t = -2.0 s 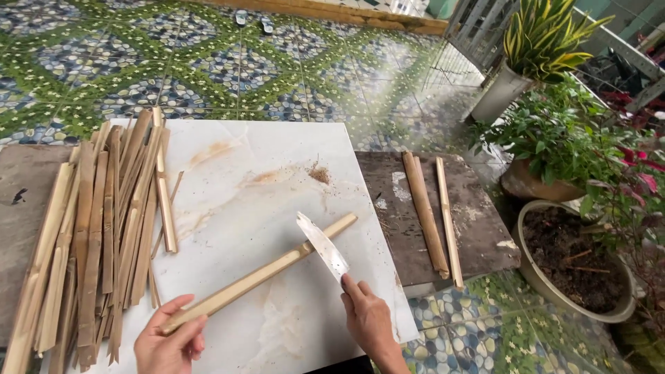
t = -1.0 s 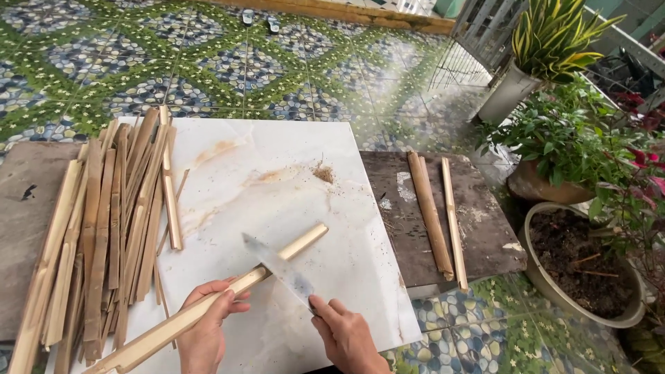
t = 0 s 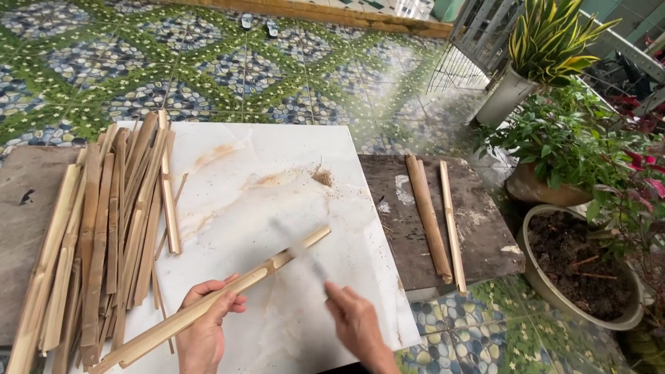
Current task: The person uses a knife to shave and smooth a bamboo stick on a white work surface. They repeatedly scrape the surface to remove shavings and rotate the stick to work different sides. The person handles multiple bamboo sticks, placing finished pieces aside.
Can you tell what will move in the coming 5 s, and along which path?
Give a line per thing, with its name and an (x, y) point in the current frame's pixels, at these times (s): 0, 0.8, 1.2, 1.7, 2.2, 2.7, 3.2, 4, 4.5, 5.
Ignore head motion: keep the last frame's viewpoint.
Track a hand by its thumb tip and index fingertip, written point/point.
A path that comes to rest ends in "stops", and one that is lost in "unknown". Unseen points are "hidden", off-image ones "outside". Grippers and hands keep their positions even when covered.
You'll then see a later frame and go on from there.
steel knife: (308, 260) (294, 268) (300, 265) (328, 244) (301, 270) (320, 264) (332, 253) (318, 262) (311, 267) (339, 247)
split bamboo strip: (216, 300) (226, 299) (226, 299) (224, 300) (222, 300) (222, 302) (222, 301) (230, 296) stops
right hand: (329, 301)/(325, 284) (318, 311)/(314, 292) (324, 302)/(318, 288) (341, 284)/(338, 269) (320, 310)/(317, 295) (337, 300)/(335, 287) (350, 289)/(345, 279) (333, 302)/(332, 286) (330, 308)/(327, 290) (355, 287)/(352, 272)

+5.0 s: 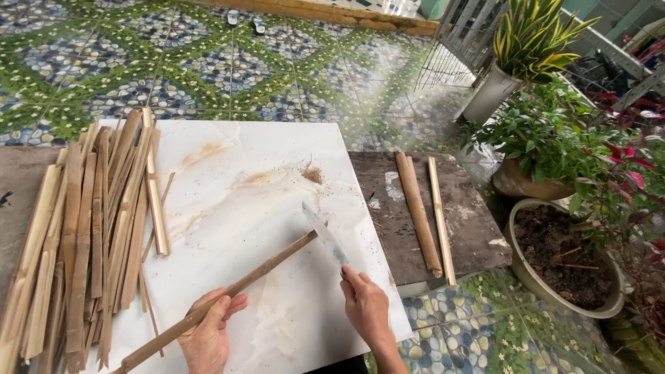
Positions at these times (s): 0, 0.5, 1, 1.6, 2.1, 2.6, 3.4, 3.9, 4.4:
steel knife: (330, 243) (292, 266) (308, 257) (297, 266) (309, 260) (313, 250) (289, 264) (310, 249) (317, 248)
left hand: (226, 299)/(225, 291) (225, 297)/(225, 290) (225, 300)/(224, 292) (224, 297)/(216, 280) (229, 304)/(225, 298) (230, 302)/(225, 296) (230, 304)/(226, 300) (234, 307)/(230, 302) (235, 306)/(224, 297)
right hand: (347, 282)/(344, 268) (316, 306)/(311, 287) (327, 295)/(322, 285) (319, 303)/(315, 288) (328, 294)/(325, 283) (332, 283)/(327, 270) (315, 292)/(309, 288) (331, 275)/(325, 266) (334, 281)/(331, 275)

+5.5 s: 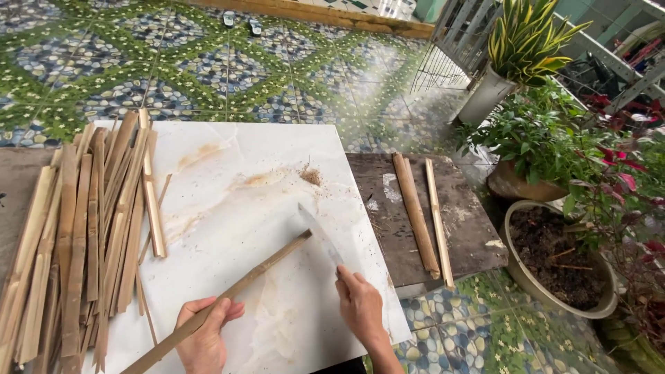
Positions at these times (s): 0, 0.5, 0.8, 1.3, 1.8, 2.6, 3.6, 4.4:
steel knife: (326, 244) (286, 277) (309, 256) (283, 275) (308, 249) (312, 253) (290, 265) (305, 260)
left hand: (224, 300)/(217, 301) (226, 301)/(215, 303) (227, 301)/(216, 304) (222, 303)/(216, 302) (219, 301)/(223, 301) (212, 305)/(221, 300) (209, 304)/(220, 300) (221, 296)/(230, 288)
right hand: (341, 281)/(337, 273) (311, 312)/(304, 298) (328, 290)/(328, 290) (310, 310)/(303, 295) (326, 288)/(323, 273) (331, 282)/(327, 276) (318, 294)/(311, 284) (325, 292)/(320, 281)

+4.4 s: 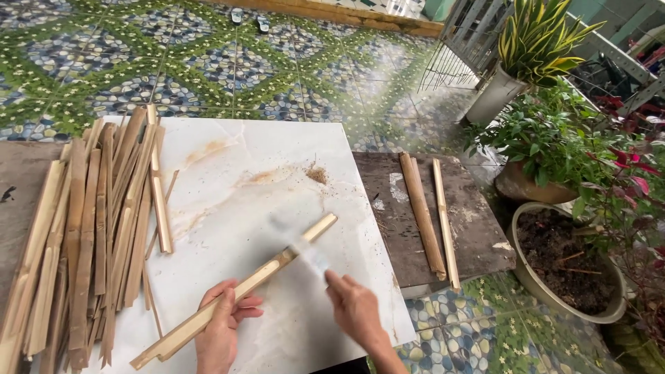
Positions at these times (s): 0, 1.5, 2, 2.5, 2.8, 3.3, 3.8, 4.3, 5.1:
steel knife: (310, 256) (295, 277) (332, 246) (310, 268) (331, 251) (300, 267) (333, 240) (314, 268) (274, 306)
split bamboo strip: (237, 292) (283, 266) (284, 266) (282, 266) stops
left hand: (227, 291)/(236, 282) (230, 303)/(237, 303) (229, 303)/(237, 304) (226, 304)/(233, 304) (227, 304)/(232, 306) (229, 308)/(231, 305) (229, 307)/(234, 306) (225, 304)/(229, 296) (224, 305)/(229, 296)
right hand: (330, 288)/(325, 277) (324, 315)/(320, 297) (349, 283)/(346, 268) (333, 303)/(329, 287) (350, 284)/(346, 274) (327, 302)/(323, 285) (350, 275)/(348, 261) (333, 302)/(331, 286) (302, 341)/(297, 322)

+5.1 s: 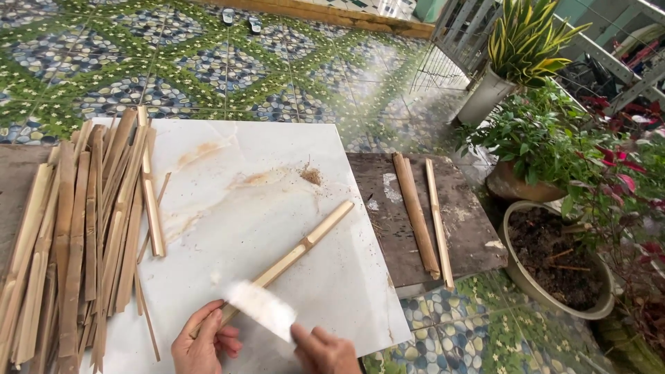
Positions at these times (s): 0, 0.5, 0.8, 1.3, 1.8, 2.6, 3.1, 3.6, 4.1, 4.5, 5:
steel knife: (268, 311) (292, 283) (273, 301) (325, 246) (292, 268) (295, 263) (304, 253) (334, 236) (299, 258) (286, 267) (319, 252)
split bamboo strip: (272, 272) (273, 271) (272, 271) (294, 245) (296, 243) (296, 244) (294, 245) (294, 245) (292, 245) (283, 253) (289, 255)
left hand: (218, 311)/(223, 301) (215, 311)/(223, 303) (217, 310)/(222, 301) (249, 284)/(251, 283) (248, 281)/(252, 284) (244, 285)/(249, 283) (241, 286)/(246, 289) (239, 285)/(244, 286) (233, 286)/(237, 284) (227, 294)/(227, 286) (230, 308)/(231, 294)
right hand: (297, 346)/(292, 327) (319, 325)/(317, 304) (306, 336)/(300, 317) (338, 282)/(334, 272) (311, 305)/(308, 289) (317, 300)/(312, 282) (328, 288)/(320, 273) (348, 264)/(346, 258) (325, 289)/(320, 280) (316, 302)/(309, 287) (340, 297)/(336, 279)

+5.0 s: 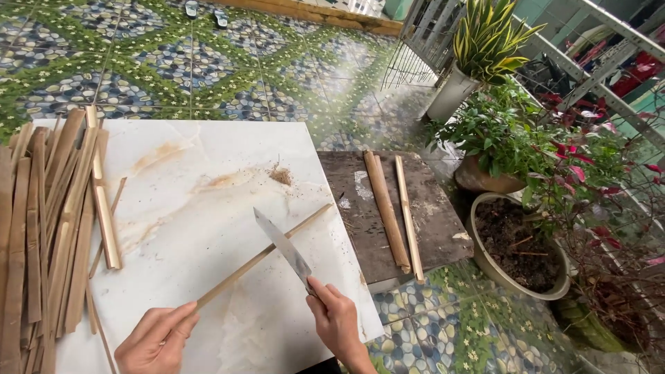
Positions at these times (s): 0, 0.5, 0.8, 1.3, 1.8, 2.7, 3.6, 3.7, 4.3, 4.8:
steel knife: (290, 253) (281, 268) (288, 262) (270, 276) (233, 316) (264, 288) (243, 298) (227, 318) (284, 262) (227, 328)
split bamboo strip: (258, 259) (253, 270) (255, 267) (250, 268) (250, 263) (251, 269) (254, 272) (254, 272) (262, 269) (258, 265)
left hand: (196, 319)/(195, 304) (206, 317)/(202, 309) (203, 315)/(199, 318) (195, 312)/(188, 322) (187, 315)/(179, 325) (196, 322)/(183, 308) unknown
right hand: (312, 298)/(308, 280) (302, 317)/(301, 294) (307, 312)/(307, 290) (295, 323)/(292, 302) (272, 351)/(263, 333) (292, 326)/(289, 306) (283, 330)/(278, 318) (277, 338)/(270, 327) (305, 312)/(302, 291) (282, 349)/(273, 329)

